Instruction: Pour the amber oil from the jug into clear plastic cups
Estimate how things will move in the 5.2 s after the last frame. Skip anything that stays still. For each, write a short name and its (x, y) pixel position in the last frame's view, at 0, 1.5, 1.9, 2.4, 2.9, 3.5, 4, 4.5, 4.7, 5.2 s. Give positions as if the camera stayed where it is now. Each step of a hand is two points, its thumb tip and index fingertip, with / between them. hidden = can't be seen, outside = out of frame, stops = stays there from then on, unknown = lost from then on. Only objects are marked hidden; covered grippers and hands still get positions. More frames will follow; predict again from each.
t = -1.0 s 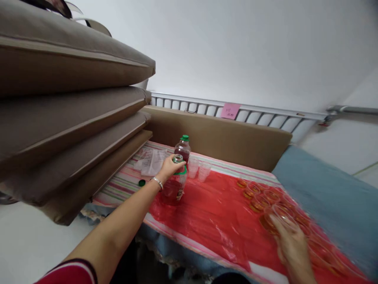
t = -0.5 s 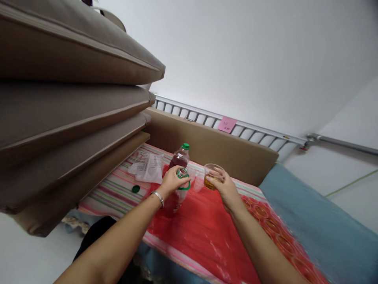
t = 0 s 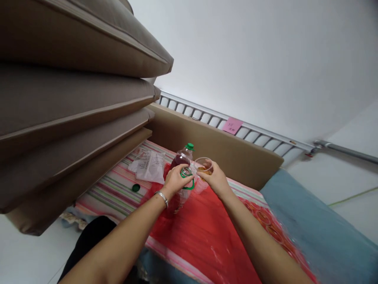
clear plastic cup: (204, 168) (198, 164) (194, 164) (193, 164) (219, 172) (204, 182) (204, 182) (204, 182) (204, 182) hidden
clear plastic cup: hidden hidden hidden hidden hidden hidden (265, 243) (268, 241) (260, 222) (208, 171)
right hand: (197, 171)/(203, 160) (199, 169)/(198, 156) (199, 168)/(195, 154) (197, 168)/(191, 155) (215, 170)/(219, 170) (206, 181)/(213, 180) (259, 239)/(270, 249) (262, 232)/(269, 237) (255, 216)/(261, 216) (202, 174)/(208, 162)

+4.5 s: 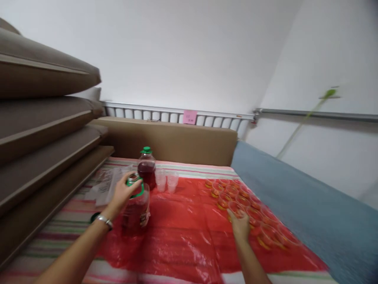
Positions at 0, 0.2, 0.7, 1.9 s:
clear plastic cup: (236, 212) (220, 199) (154, 171) (140, 167)
right hand: (229, 207)/(237, 208) (214, 196)/(222, 192) (147, 177)/(154, 162) (144, 169)/(137, 157)

